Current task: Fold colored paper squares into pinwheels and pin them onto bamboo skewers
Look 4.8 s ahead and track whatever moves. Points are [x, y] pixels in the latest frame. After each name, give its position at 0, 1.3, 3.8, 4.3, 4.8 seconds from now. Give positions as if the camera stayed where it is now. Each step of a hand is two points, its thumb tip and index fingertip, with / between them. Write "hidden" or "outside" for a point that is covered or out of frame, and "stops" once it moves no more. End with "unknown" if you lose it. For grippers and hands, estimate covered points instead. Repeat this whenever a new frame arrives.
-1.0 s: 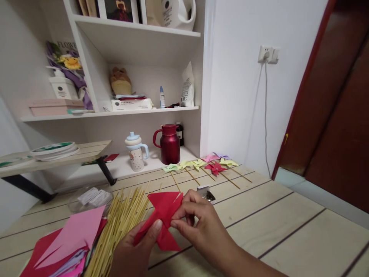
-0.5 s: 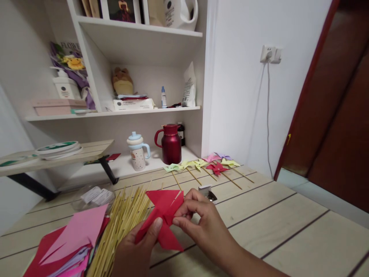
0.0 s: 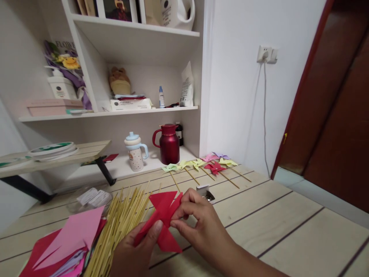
red paper pinwheel: [163, 216] [175, 227] [176, 212] [174, 215] [173, 217]
left hand: [160, 224]/[160, 223] [175, 230]/[175, 232] [177, 223]/[167, 212] [177, 220]/[172, 213] [173, 220]/[170, 216]
right hand: [174, 222]/[176, 227] [172, 240]/[171, 220] [177, 213]/[183, 214] [173, 214]/[177, 215] [171, 216]/[174, 216]

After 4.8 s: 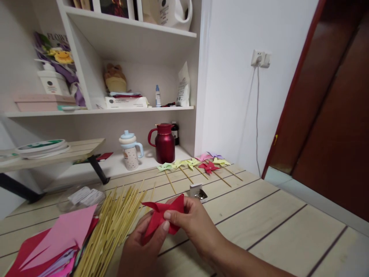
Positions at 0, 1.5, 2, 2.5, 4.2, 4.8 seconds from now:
red paper pinwheel: [165, 215] [146, 214] [149, 217] [150, 216] [147, 211] [152, 215]
left hand: [165, 218]/[163, 214] [142, 222]/[134, 219] [150, 218]/[146, 224] [153, 218]/[152, 226] [149, 220]/[141, 220] unknown
right hand: [163, 214]/[166, 214] [172, 205]/[173, 205] [165, 218]/[159, 218] [162, 215]/[158, 218] [170, 203]/[164, 200] [166, 211]/[163, 213]

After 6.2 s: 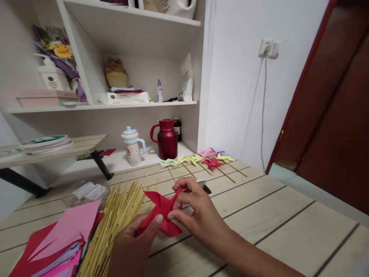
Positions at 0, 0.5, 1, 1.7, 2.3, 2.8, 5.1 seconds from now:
red paper pinwheel: [163, 213] [164, 214] [164, 214] [156, 209] [170, 214] [171, 212] [151, 206]
left hand: [160, 213]/[158, 213] [161, 216]/[160, 214] [163, 215]/[160, 216] [154, 209]/[156, 214] [169, 219]/[166, 220] [169, 217]/[166, 223] [151, 206]/[154, 213]
right hand: [169, 214]/[177, 216] [170, 214]/[177, 217] [170, 215]/[176, 218] [176, 191]/[177, 172] [166, 223]/[171, 215] [170, 220]/[173, 217] [169, 212]/[167, 189]

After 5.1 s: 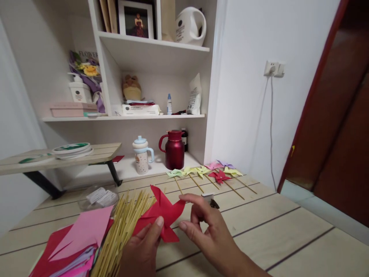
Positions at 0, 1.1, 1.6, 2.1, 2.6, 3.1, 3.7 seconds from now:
red paper pinwheel: [163, 215] [170, 217] [169, 218] [177, 220] [177, 221] [176, 222] [181, 225]
left hand: [164, 215]/[166, 222] [172, 230]/[168, 227] [165, 222]/[167, 229] [176, 224]/[175, 230] [181, 228]/[181, 233] [176, 226]/[179, 234] [181, 227]/[182, 235]
right hand: [181, 223]/[179, 200] [180, 221]/[182, 233] [187, 211]/[185, 213] [184, 211]/[187, 222] [183, 218]/[187, 224] [185, 207]/[184, 223] [183, 220]/[187, 226]

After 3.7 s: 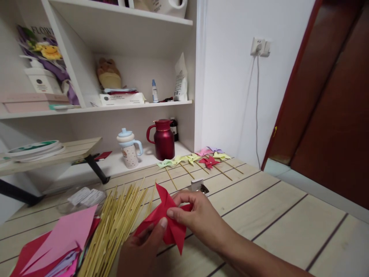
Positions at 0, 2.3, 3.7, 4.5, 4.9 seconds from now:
red paper pinwheel: [167, 216] [156, 210] [158, 211] [152, 209] [153, 209]
right hand: [169, 211]/[174, 217] [165, 210]/[168, 217] [169, 212]/[175, 223] [184, 183]/[176, 182] [178, 184]/[173, 179]

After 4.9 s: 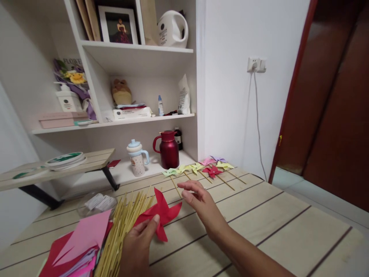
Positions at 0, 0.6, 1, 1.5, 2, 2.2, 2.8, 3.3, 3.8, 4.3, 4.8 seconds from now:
red paper pinwheel: [161, 213] [172, 216] [173, 217] [175, 214] [175, 214] [174, 213] [174, 214] [165, 213] [161, 214] [159, 211] [163, 212]
left hand: [162, 214]/[163, 220] [172, 218]/[169, 220] [173, 219]/[171, 220] [174, 220]/[168, 222] [174, 220]/[169, 218] [173, 219]/[169, 222] [172, 218]/[167, 222] [165, 216]/[160, 219] [160, 216]/[155, 217] [160, 217]/[154, 216] [164, 217]/[160, 218]
right hand: [182, 191]/[178, 187] [175, 222]/[179, 217] [176, 220]/[178, 220] [178, 219]/[177, 218] [176, 218]/[175, 217] [175, 218]/[175, 218] [175, 219]/[175, 218] [185, 189]/[182, 183] [215, 213]/[211, 214] [217, 223]/[208, 223] [210, 218]/[203, 211]

